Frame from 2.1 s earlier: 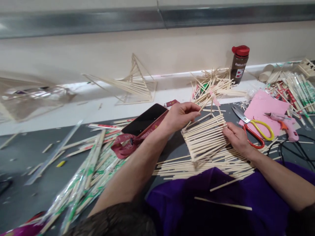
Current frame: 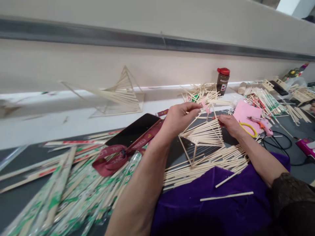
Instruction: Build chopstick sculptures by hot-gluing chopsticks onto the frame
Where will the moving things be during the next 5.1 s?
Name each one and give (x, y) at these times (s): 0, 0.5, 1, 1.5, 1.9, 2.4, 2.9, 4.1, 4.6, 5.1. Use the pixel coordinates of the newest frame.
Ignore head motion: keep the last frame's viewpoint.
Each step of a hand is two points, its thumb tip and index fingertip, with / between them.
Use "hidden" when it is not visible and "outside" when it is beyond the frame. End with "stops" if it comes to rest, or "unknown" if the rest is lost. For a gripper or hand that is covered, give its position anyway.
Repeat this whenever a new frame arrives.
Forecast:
short chopstick piece: (206, 117) (206, 118) (210, 116) (212, 115) (208, 115) (212, 117) stops
left hand: (201, 111)/(203, 109) (196, 117)/(200, 115) (207, 121)/(208, 118) (209, 121)/(209, 118) (205, 113)/(203, 109) (209, 120)/(210, 121) (210, 122)/(211, 125) (209, 121)/(208, 125) (209, 121)/(210, 124) (211, 122)/(211, 124)

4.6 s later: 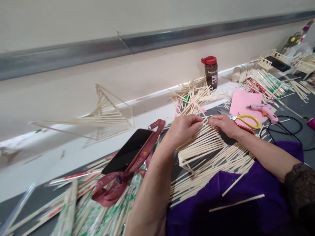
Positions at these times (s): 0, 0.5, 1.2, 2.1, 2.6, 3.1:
right hand: (207, 122)/(211, 128) (207, 122)/(211, 127) (206, 122)/(211, 127) (208, 122)/(211, 129) (215, 115)/(216, 122) (268, 115)/(271, 116)

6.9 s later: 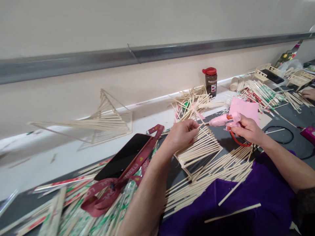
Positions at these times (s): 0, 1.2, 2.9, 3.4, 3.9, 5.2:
pink hot glue gun: (228, 120) (228, 120) (266, 116) (266, 116) hidden (264, 116)
right hand: (231, 128)/(227, 125) (230, 128)/(228, 124) (265, 113)/(262, 118) (263, 116)/(262, 114) unknown

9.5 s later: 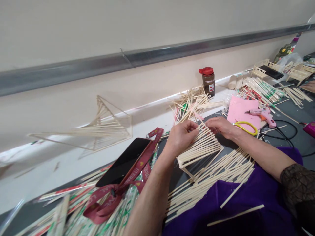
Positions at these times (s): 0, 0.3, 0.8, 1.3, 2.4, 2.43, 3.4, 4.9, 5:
right hand: (205, 126)/(204, 129) (206, 125)/(205, 130) (210, 120)/(208, 127) (209, 127)/(205, 131) (204, 125)/(201, 129) (205, 126)/(201, 129) unknown

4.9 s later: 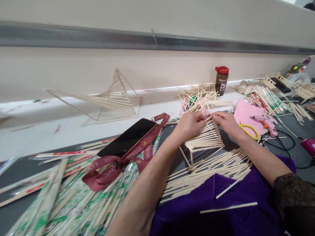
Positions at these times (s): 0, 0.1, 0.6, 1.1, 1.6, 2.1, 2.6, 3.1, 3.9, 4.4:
short chopstick piece: (208, 117) (208, 117) (200, 120) (203, 120) (201, 121) (204, 120) (198, 120) hidden hidden hidden
left hand: (204, 122)/(206, 125) (204, 122)/(206, 125) (191, 113)/(195, 111) (193, 121)/(197, 124) (192, 125)/(196, 127) (193, 124)/(197, 126) (191, 119)/(190, 115) (184, 125)/(183, 120) (178, 139)/(183, 134) (175, 136)/(180, 133)

